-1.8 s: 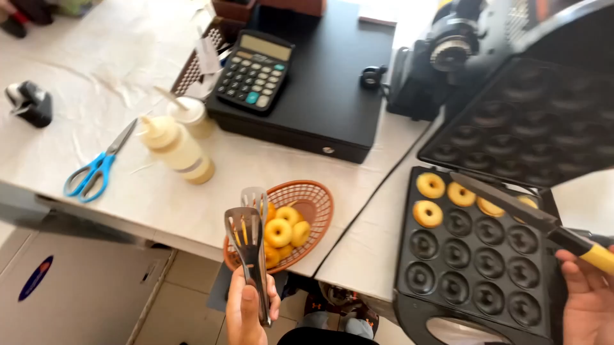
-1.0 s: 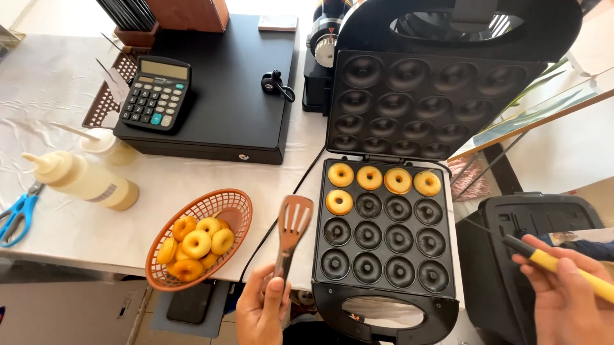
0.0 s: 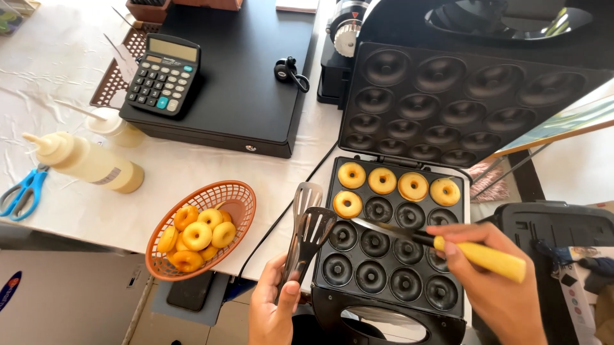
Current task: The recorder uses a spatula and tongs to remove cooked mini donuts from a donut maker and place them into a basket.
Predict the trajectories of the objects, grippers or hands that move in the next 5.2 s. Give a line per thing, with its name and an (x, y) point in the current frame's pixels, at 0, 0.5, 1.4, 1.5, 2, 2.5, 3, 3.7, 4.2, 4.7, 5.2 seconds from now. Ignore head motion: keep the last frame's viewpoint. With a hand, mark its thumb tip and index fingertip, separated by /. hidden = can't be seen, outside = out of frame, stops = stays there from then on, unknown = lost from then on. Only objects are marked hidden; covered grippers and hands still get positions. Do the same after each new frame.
slotted metal tongs: (303, 245) (294, 243) (291, 244) (292, 252) (300, 251) (303, 254) stops
yellow-handled spatula knife: (427, 240) (426, 221) (423, 195) (421, 197) (428, 230) (427, 219) (431, 225) (423, 224) (432, 226) (438, 230) (416, 235)
left hand: (293, 281)/(294, 253) (279, 275)/(295, 250) (277, 276)/(297, 254) (278, 280)/(298, 257) (286, 276)/(307, 264) (286, 278)/(311, 282) (286, 280)/(310, 280) stops
right hand: (450, 245)/(446, 242) (454, 216)/(448, 219) (446, 186)/(441, 186) (446, 185)/(440, 185) (460, 227)/(451, 227) (453, 211)/(446, 213) (460, 218)/(448, 220) (449, 216)/(440, 218) (462, 221)/(454, 220) (469, 224)/(462, 224) (444, 230)/(437, 230)

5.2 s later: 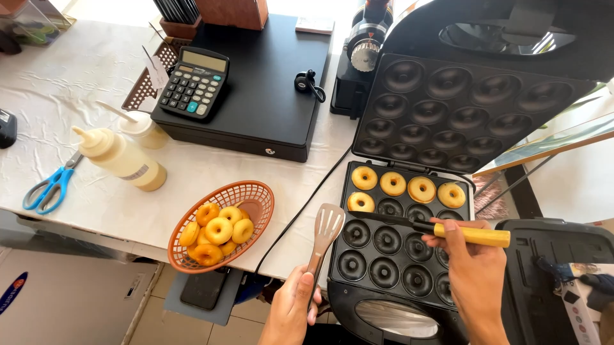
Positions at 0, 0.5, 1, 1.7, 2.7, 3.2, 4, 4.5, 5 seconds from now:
yellow-handled spatula knife: (426, 227) (425, 231) (418, 235) (413, 240) (397, 248) (398, 248) (398, 252) (390, 248) (392, 252)
left hand: (305, 273)/(323, 275) (301, 273)/(319, 273) (301, 273)/(318, 270) stops
right hand: (451, 222)/(445, 223) (449, 229)/(447, 229) (438, 240)/(442, 237) (431, 247)/(434, 242) (406, 264)/(410, 258) (407, 264)/(410, 258) (401, 270)/(409, 264) (392, 265)/(399, 257) (396, 269)/(402, 262)

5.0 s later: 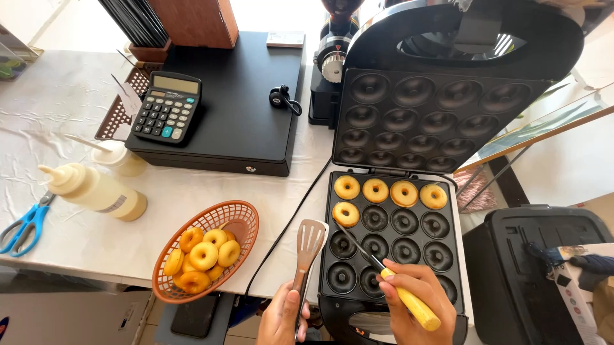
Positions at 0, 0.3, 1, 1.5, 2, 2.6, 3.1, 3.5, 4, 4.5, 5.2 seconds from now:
slotted metal tongs: (305, 265) (307, 265) (312, 262) (324, 254) (326, 246) stops
yellow-handled spatula knife: (378, 265) (374, 260) (377, 259) (386, 262) (408, 266) (408, 265) (408, 262) (406, 256) (397, 254) stops
left hand: (290, 289)/(307, 283) (293, 289)/(308, 282) (299, 286)/(313, 277) (308, 280)/(318, 275) (311, 267)/(320, 287) (310, 269)/(320, 289) (311, 270)/(321, 284) (309, 271)/(322, 283) (308, 270)/(322, 286) (308, 270)/(323, 282) (310, 271)/(322, 272)
right hand: (383, 282)/(389, 275) (379, 280)/(384, 271) (379, 278)/(387, 271) (389, 281)/(396, 273) (416, 283)/(423, 278) (425, 276)/(442, 274) (427, 273)/(445, 270) (422, 268)/(450, 265) (408, 270)/(433, 265) (414, 271)/(441, 267) (405, 272)/(423, 267)

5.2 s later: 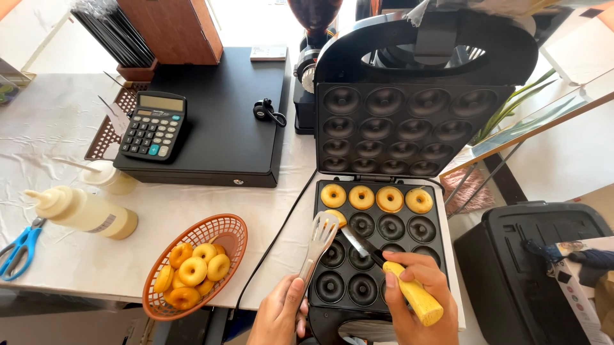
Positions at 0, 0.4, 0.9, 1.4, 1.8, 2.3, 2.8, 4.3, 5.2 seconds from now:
slotted metal tongs: (313, 256) (314, 254) (319, 251) (307, 233) (317, 241) (331, 249) (333, 251) (113, 290) (115, 288)
yellow-handled spatula knife: (380, 259) (393, 258) (391, 244) (400, 235) (402, 237) (434, 253) (444, 259) (314, 220) (293, 224)
golden mini donut: (335, 219) (334, 219) (335, 223) (341, 210) (342, 212) (369, 219) (373, 225) (257, 221) (233, 231)
left hand: (297, 279)/(311, 279) (297, 277)/(309, 277) (306, 275)/(308, 270) (292, 254)/(298, 250) (305, 262)/(309, 255) (315, 272)/(321, 256) (315, 278)/(321, 264) (96, 322)/(129, 301) (96, 318)/(129, 299)
right hand: (387, 277)/(403, 271) (403, 272)/(422, 268) (404, 261)/(404, 248) (435, 245)/(422, 236) (438, 244)/(425, 237) (471, 261)/(452, 255) (484, 268)/(465, 262) (337, 212)/(329, 217) (312, 207)/(313, 215)

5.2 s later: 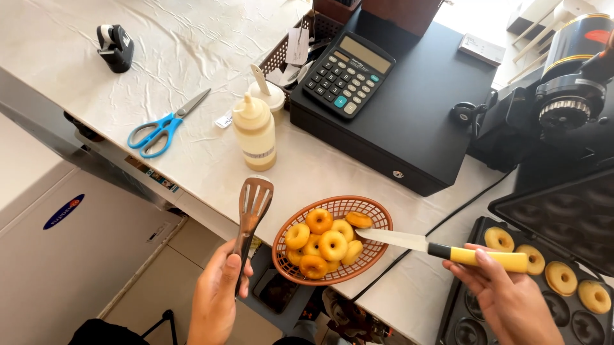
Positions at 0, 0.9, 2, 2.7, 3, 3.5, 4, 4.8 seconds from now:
slotted metal tongs: (248, 228) (266, 230) (275, 232) (277, 235) (285, 236) (290, 239) (292, 240) (379, 261)
yellow-handled spatula knife: (438, 250) (431, 244) (429, 239) (423, 243) (414, 253) (419, 253) (420, 254) (568, 340)
golden mini donut: (359, 219) (361, 218) (355, 214) (359, 215) (357, 218) (357, 221) (344, 221) (344, 221)
left hand: (232, 255)/(249, 243) (249, 258)/(263, 244) (259, 257)/(273, 242) (259, 263)/(277, 247) (268, 263)/(284, 247) (273, 264)/(284, 248) (273, 267)/(287, 250) (354, 285)/(356, 270)
right hand: (485, 250)/(466, 252) (468, 247)/(455, 242) (466, 240)/(450, 245) (461, 245)/(446, 249) (440, 266)/(437, 257) (446, 266)/(443, 258) (445, 264)/(441, 258) outside

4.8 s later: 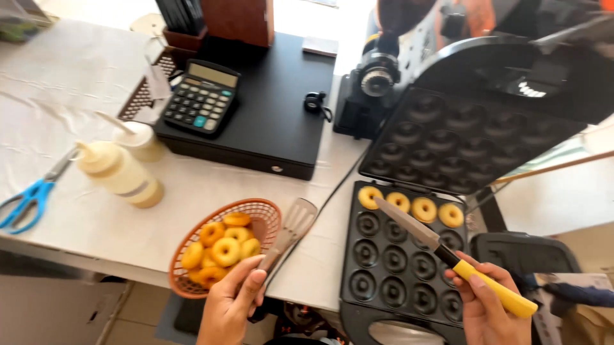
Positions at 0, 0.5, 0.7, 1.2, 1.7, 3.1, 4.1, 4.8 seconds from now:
slotted metal tongs: (280, 245) (358, 259) (353, 259) (350, 273) (359, 278) (349, 271) (337, 244) (336, 219)
yellow-handled spatula knife: (446, 255) (502, 265) (481, 256) (456, 239) (451, 236) (441, 243) (437, 233) (412, 233)
left hand: (258, 274)/(265, 261) (350, 279)/(342, 271) (348, 283)/(338, 274) (348, 304)/(333, 286) (358, 311)/(346, 294) (344, 301)/(335, 287) (327, 271)/(326, 260) (329, 229)/(331, 225)
right hand: (478, 277)/(477, 268) (555, 284)/(537, 283) (516, 267)/(513, 264) (483, 243)/(476, 238) (478, 240)/(471, 234) (459, 252)/(463, 245) (462, 241)/(462, 239) (433, 248)/(437, 243)

